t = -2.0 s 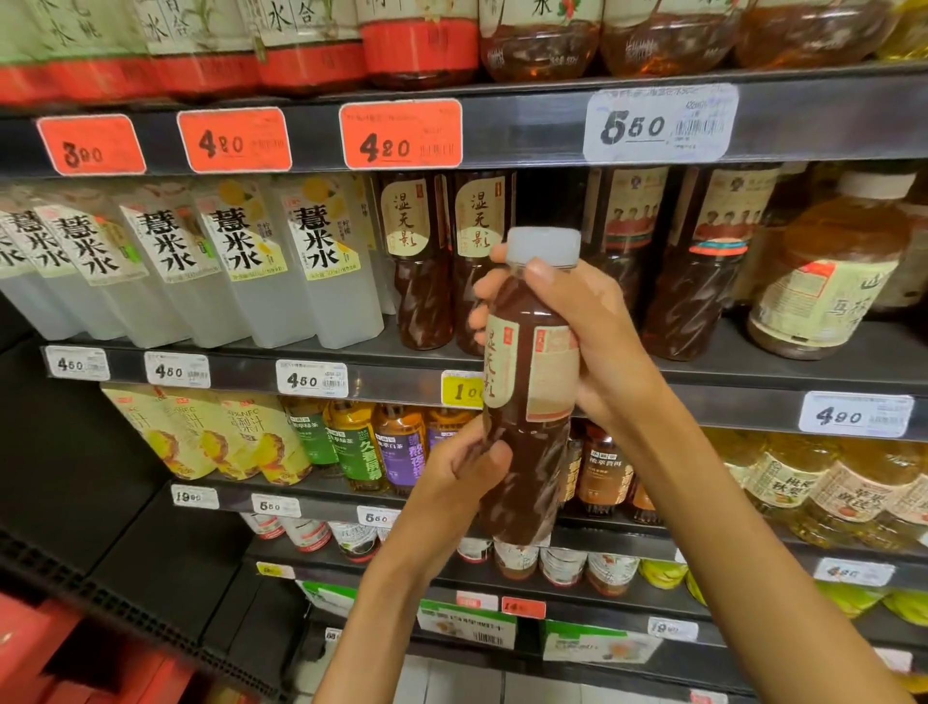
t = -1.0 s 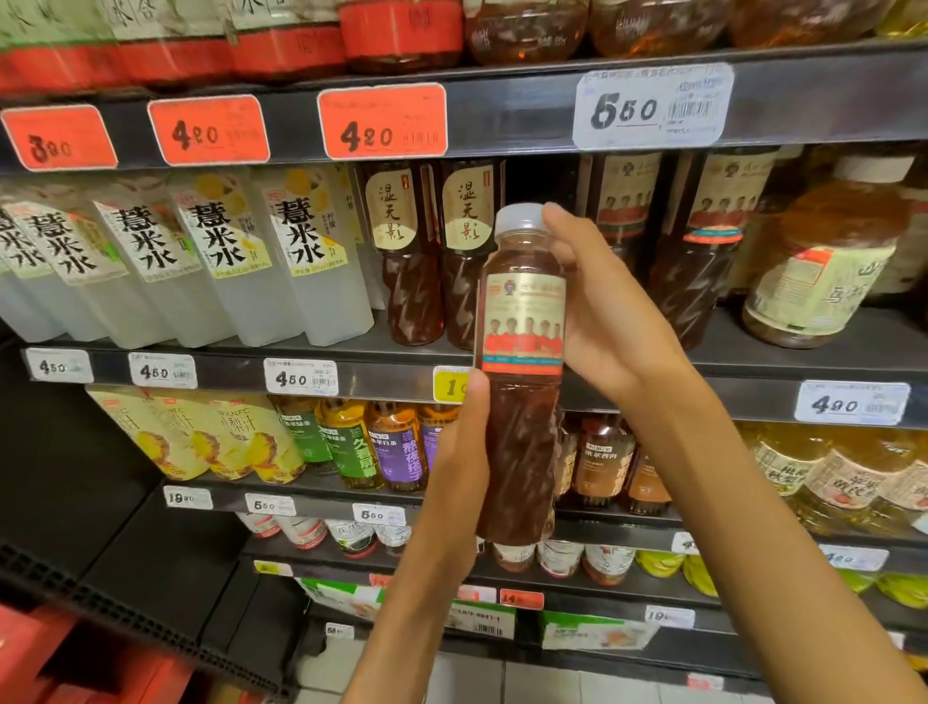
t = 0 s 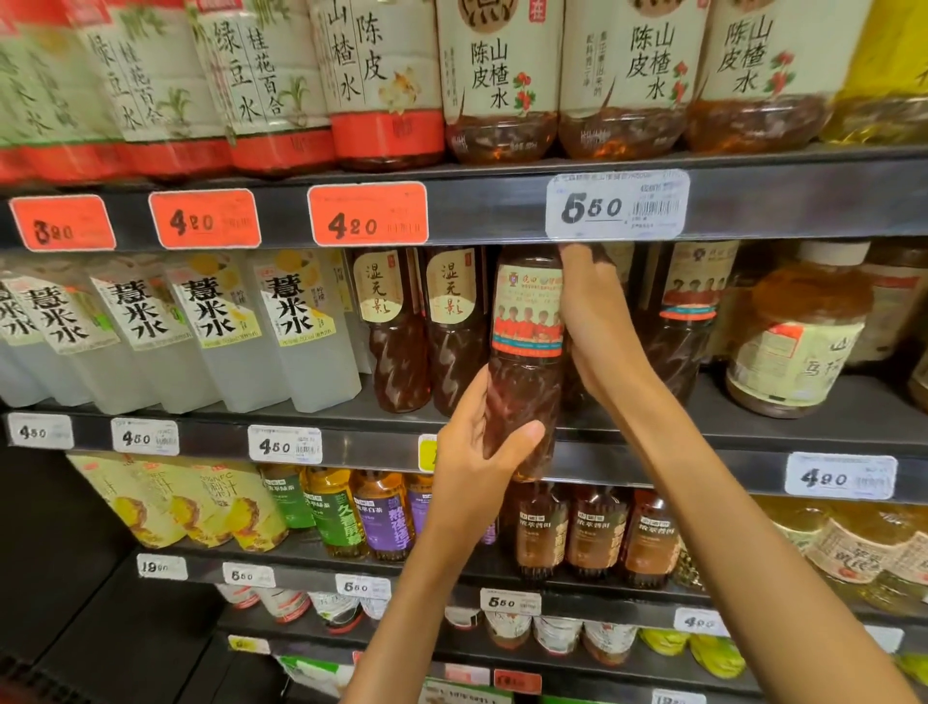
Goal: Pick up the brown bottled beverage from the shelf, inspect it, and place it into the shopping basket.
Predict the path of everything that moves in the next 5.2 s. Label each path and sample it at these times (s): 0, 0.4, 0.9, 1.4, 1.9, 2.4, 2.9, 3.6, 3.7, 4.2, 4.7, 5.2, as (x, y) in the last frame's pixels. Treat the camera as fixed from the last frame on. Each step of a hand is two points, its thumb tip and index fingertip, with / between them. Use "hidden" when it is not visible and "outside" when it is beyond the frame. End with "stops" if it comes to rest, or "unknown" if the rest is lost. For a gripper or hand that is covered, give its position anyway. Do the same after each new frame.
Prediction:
slim dark brown drink bottle: (526, 356) (526, 335) (532, 329) (524, 327) stops
slim dark brown drink bottle: (619, 264) (619, 264) (619, 264) (619, 264) (619, 264) (581, 318) (575, 316) (601, 338) (601, 337) (606, 500) (626, 592) outside
left hand: (542, 426)/(511, 366) (545, 395)/(507, 334) (540, 403)/(482, 345) (536, 388)/(492, 356) (557, 392)/(508, 347) (534, 406)/(514, 359) (527, 407)/(505, 358) (632, 409)/(544, 358) (619, 409)/(546, 359) (574, 579)/(594, 531) (601, 581)/(640, 598) outside
right hand: (552, 232)/(529, 274) (508, 297)/(529, 281) (509, 310)/(565, 284) (519, 314)/(559, 298) (606, 281)/(635, 272) (589, 278)/(589, 284) (591, 284)/(592, 292) (602, 267)/(632, 231) (606, 269)/(634, 234) (625, 319)/(613, 334) (684, 411)/(671, 434) outside

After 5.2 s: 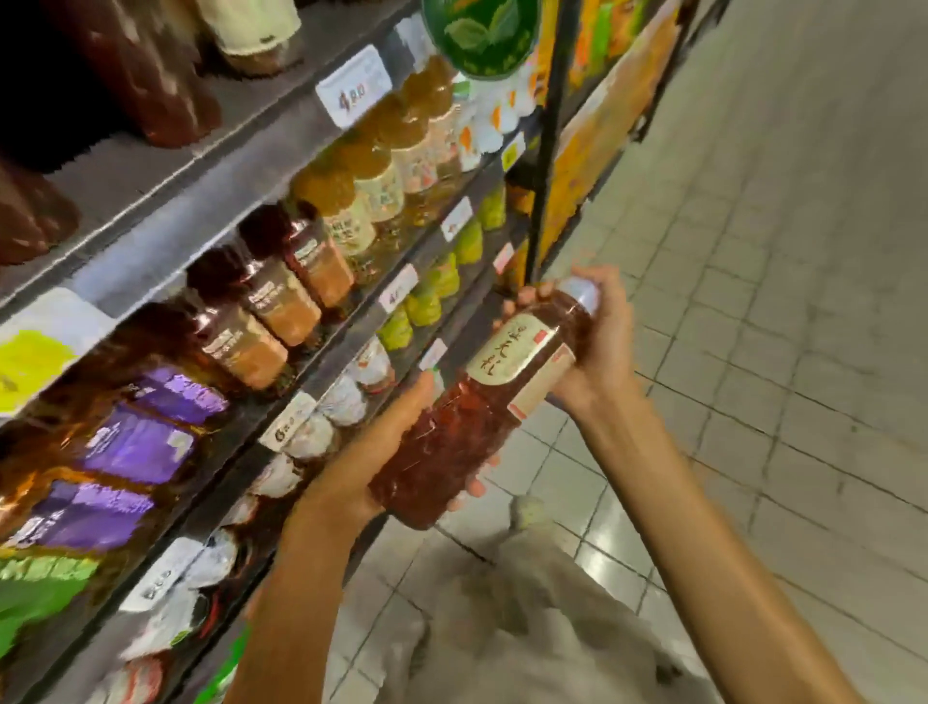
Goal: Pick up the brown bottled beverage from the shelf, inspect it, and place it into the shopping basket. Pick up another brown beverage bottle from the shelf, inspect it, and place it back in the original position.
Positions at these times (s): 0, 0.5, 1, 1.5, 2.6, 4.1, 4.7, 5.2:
slim dark brown drink bottle: (486, 404) (836, 417) outside outside outside outside hidden hidden
left hand: (456, 354)/(498, 405) (766, 357)/(785, 376) outside outside outside outside outside (602, 368)/(602, 353)
right hand: (557, 267)/(542, 295) outside outside outside outside outside outside (658, 286)/(652, 288)

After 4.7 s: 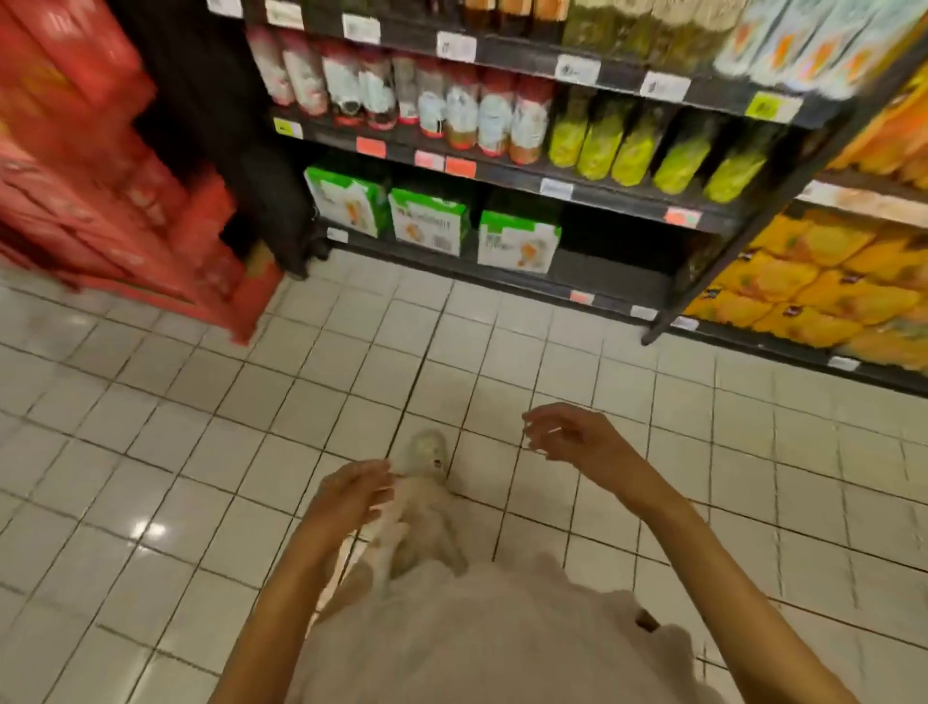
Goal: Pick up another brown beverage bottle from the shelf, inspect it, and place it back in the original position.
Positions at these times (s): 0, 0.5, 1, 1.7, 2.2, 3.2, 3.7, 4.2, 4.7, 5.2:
left hand: (384, 469)/(397, 466) (527, 93)/(542, 97) outside outside outside outside outside outside outside outside
right hand: (534, 439)/(520, 421) (635, 157)/(629, 148) outside outside outside outside outside outside outside outside

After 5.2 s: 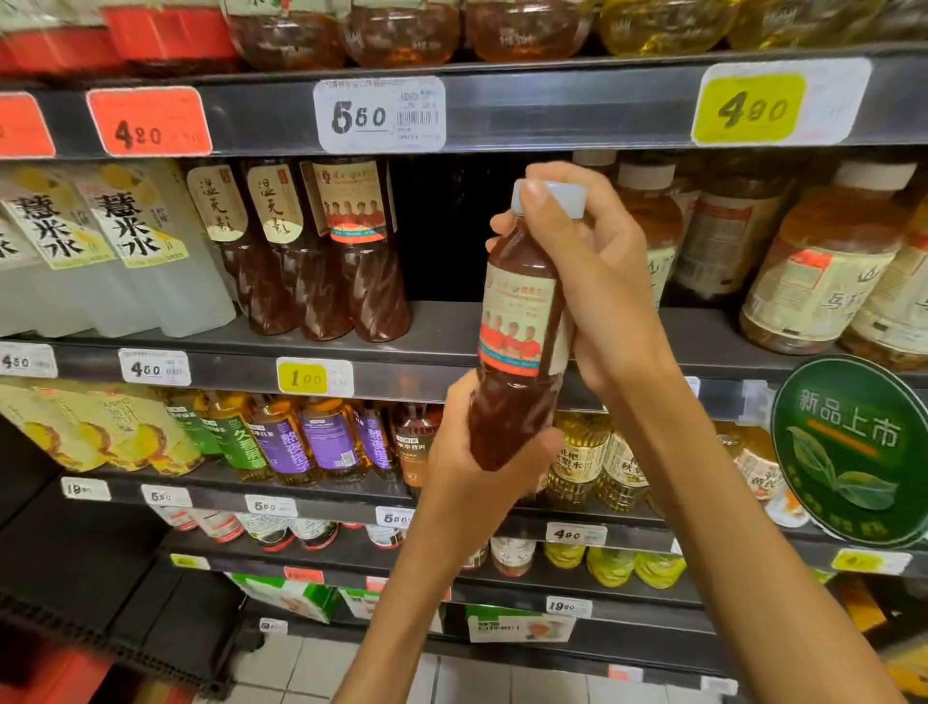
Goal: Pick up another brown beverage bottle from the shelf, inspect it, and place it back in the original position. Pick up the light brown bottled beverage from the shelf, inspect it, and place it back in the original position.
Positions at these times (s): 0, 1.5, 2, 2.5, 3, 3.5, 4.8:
slim dark brown drink bottle: (523, 331) (508, 253) stops
wide light brown drink bottle: (650, 240) (650, 240) (650, 240) (650, 240) (655, 285) (750, 383) (692, 411)
left hand: (563, 441)/(521, 377) (534, 298)/(497, 246) (522, 317)/(492, 270) (500, 311)/(479, 260) (677, 375)/(588, 275) (711, 442)/(722, 394) (620, 370)/(705, 389)
right hand: (521, 201)/(519, 188) (541, 200)/(515, 187) (527, 169)/(534, 161) (651, 220)/(673, 217) (626, 255)/(689, 217) (794, 188)/(701, 207) (715, 212)/(647, 235)

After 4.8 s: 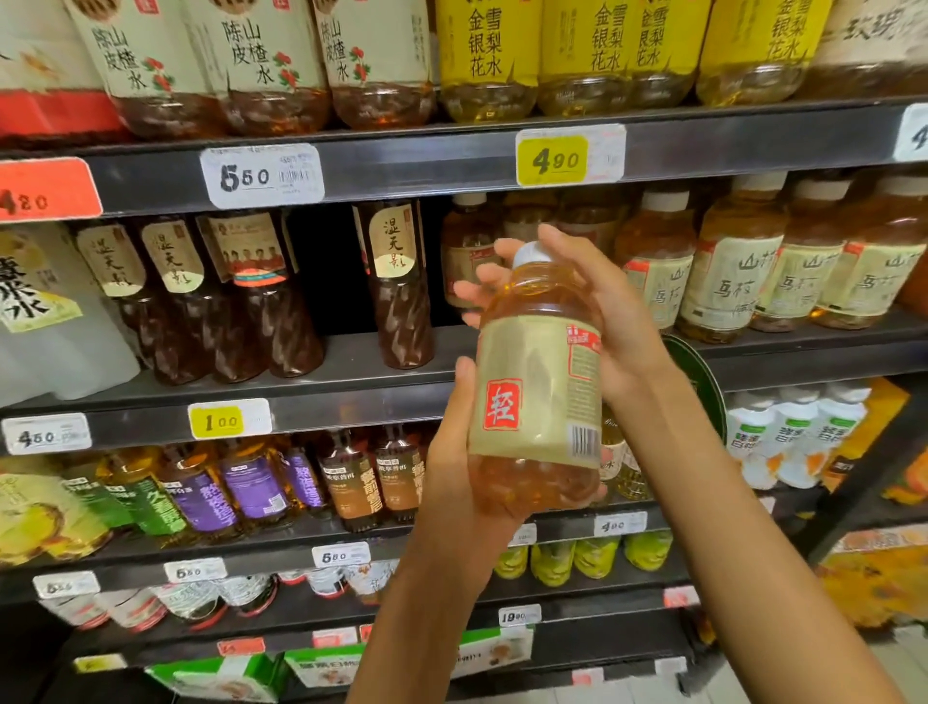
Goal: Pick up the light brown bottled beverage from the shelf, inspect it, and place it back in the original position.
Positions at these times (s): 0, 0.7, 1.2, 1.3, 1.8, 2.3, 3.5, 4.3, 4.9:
wide light brown drink bottle: (536, 385) (529, 351) (538, 345) (534, 330) (539, 317) (552, 308) (571, 324) (542, 286) (546, 280)
left hand: (480, 360)/(559, 371) (472, 319)/(582, 355) (510, 340)/(573, 350) (508, 345)/(545, 340) (503, 333)/(522, 336) (593, 371)/(527, 299) (594, 383)/(572, 341) (548, 333)/(533, 293) (546, 343)/(528, 295)
right hand: (531, 235)/(492, 256) (513, 249)/(489, 273) (520, 231)/(505, 247) (538, 200)/(504, 215) (539, 210)/(507, 205) (556, 188)/(528, 205) (546, 224)/(543, 208) (524, 257)/(544, 257) (524, 253)/(568, 263)

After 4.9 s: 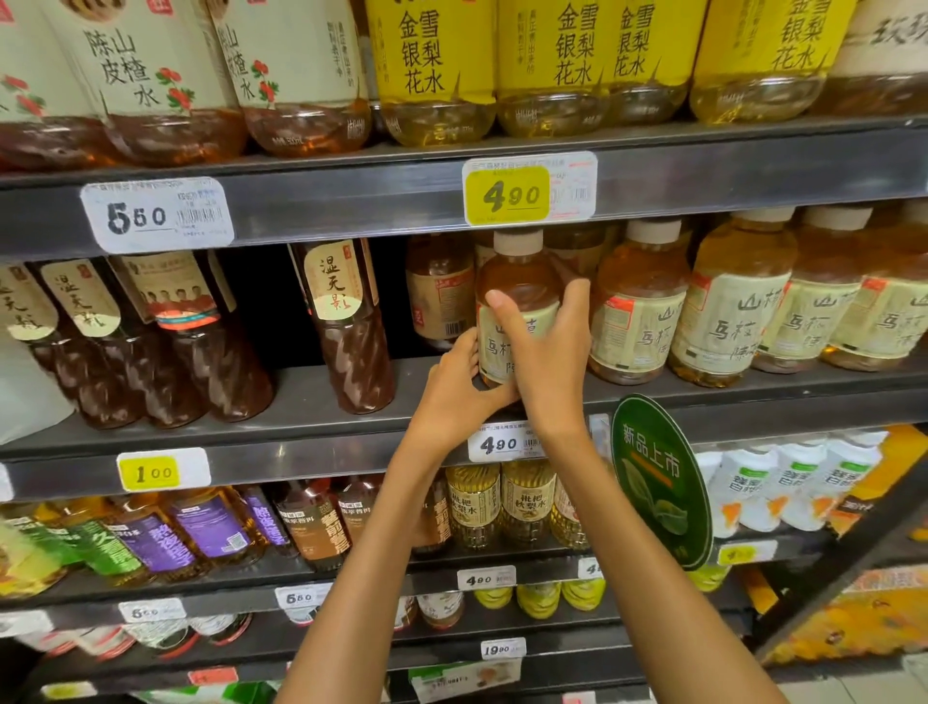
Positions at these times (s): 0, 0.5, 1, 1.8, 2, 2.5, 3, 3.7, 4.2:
wide light brown drink bottle: (638, 305) (638, 305) (653, 306) outside outside outside outside (856, 404) (798, 388)
left hand: (519, 386)/(500, 329) (618, 334)/(614, 284) (631, 327)/(613, 314) outside/(920, 325) outside/(913, 372) (897, 407)/(887, 390) (779, 403)/(849, 389) (799, 386)/(820, 375) (829, 408)/(764, 404)
right hand: (488, 291)/(540, 302) (669, 268)/(696, 213) (637, 256)/(651, 279) outside outside/(908, 196) outside/(859, 246) outside/(863, 245) (816, 255)/(759, 268) (727, 273)/(716, 293)

